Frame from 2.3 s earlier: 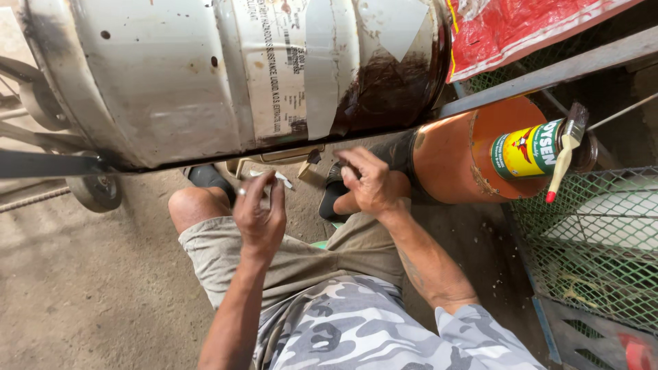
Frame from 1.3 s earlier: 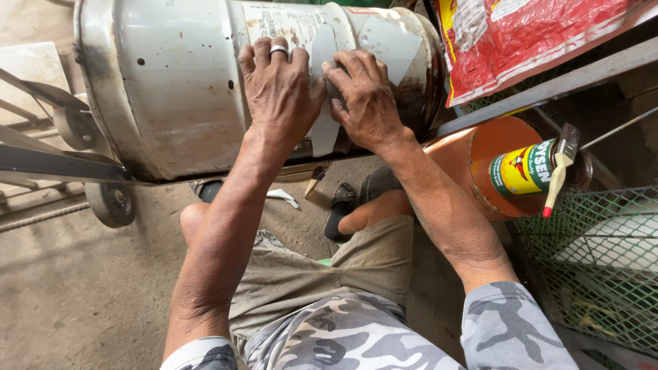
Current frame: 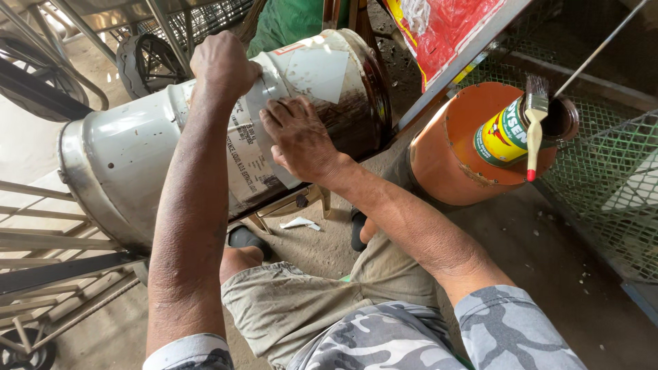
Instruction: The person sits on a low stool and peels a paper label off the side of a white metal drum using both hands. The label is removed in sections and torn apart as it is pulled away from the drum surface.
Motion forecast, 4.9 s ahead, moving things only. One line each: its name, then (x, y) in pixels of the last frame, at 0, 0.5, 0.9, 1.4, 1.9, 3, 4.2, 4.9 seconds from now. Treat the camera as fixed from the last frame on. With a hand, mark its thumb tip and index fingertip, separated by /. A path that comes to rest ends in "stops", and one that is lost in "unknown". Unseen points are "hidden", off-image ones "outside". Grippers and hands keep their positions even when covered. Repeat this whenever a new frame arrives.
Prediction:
white printed paper label: (242, 149) (244, 145) (242, 145) (237, 142) (233, 139) (240, 139) stops
left hand: (256, 68)/(238, 63) (242, 67)/(239, 64) (241, 62)/(239, 63) (245, 69)/(235, 67) (221, 54)/(219, 72) (240, 67)/(237, 75) (245, 68)/(233, 77) (259, 66)/(266, 65)
right hand: (278, 146)/(265, 107) (277, 146)/(267, 108) (278, 148)/(269, 108) (276, 153)/(267, 110) (283, 129)/(273, 107) (285, 127)/(280, 93) (288, 121)/(284, 106) (294, 121)/(290, 104)

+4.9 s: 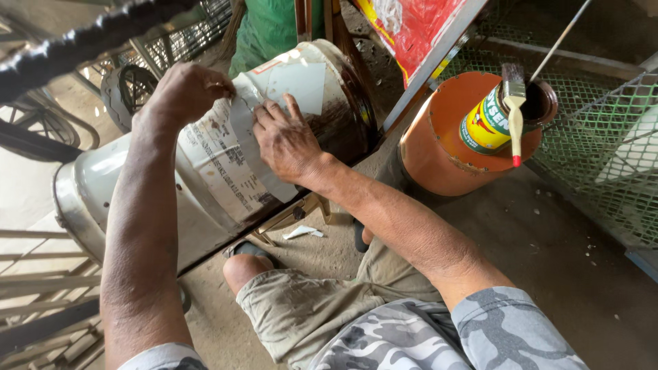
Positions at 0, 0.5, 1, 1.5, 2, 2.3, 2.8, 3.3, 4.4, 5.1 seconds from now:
white printed paper label: (221, 159) (222, 160) (222, 160) (222, 159) (223, 159) (222, 158) (224, 162) (227, 159) (232, 169) (230, 165)
left hand: (227, 90)/(235, 88) (222, 92)/(229, 91) (221, 93)/(229, 88) (223, 93)/(227, 91) (215, 95)/(220, 94) (212, 95)/(217, 93) (210, 105)/(214, 100) (199, 92)/(203, 69) (220, 98)/(214, 105) (213, 101)/(214, 105)

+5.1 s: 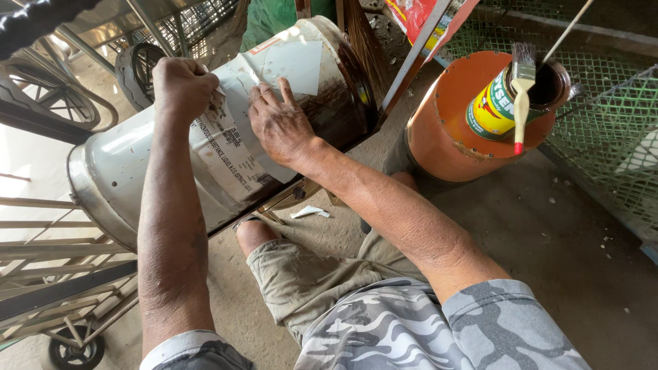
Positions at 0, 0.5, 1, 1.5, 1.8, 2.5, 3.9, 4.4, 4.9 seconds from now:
left hand: (211, 78)/(212, 82) (206, 76)/(202, 82) (202, 83)/(177, 111) (220, 81)/(208, 88) (218, 83)/(212, 89) (207, 81)/(203, 89) (204, 80)/(197, 86) (210, 85)/(200, 95) (211, 85)/(200, 98)
right hand: (266, 124)/(258, 104) (267, 119)/(256, 101) (267, 120)/(256, 99) (268, 126)/(250, 92) (250, 128)/(238, 89) (249, 146)/(242, 87) (250, 140)/(243, 85) (251, 140)/(242, 84) (258, 131)/(245, 86)

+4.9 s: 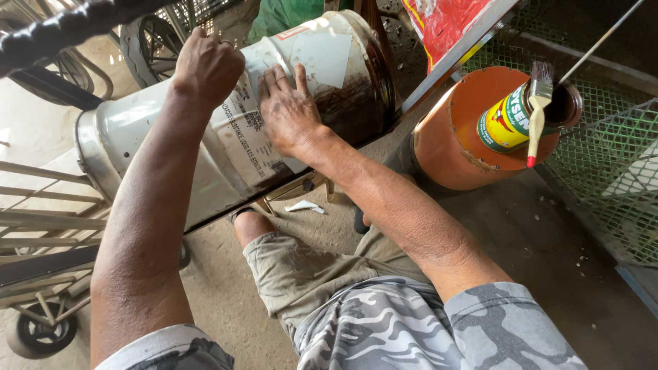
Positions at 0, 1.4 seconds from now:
left hand: (227, 65)/(213, 77) (217, 121)/(206, 114)
right hand: (273, 119)/(265, 71) (272, 100)/(261, 69)

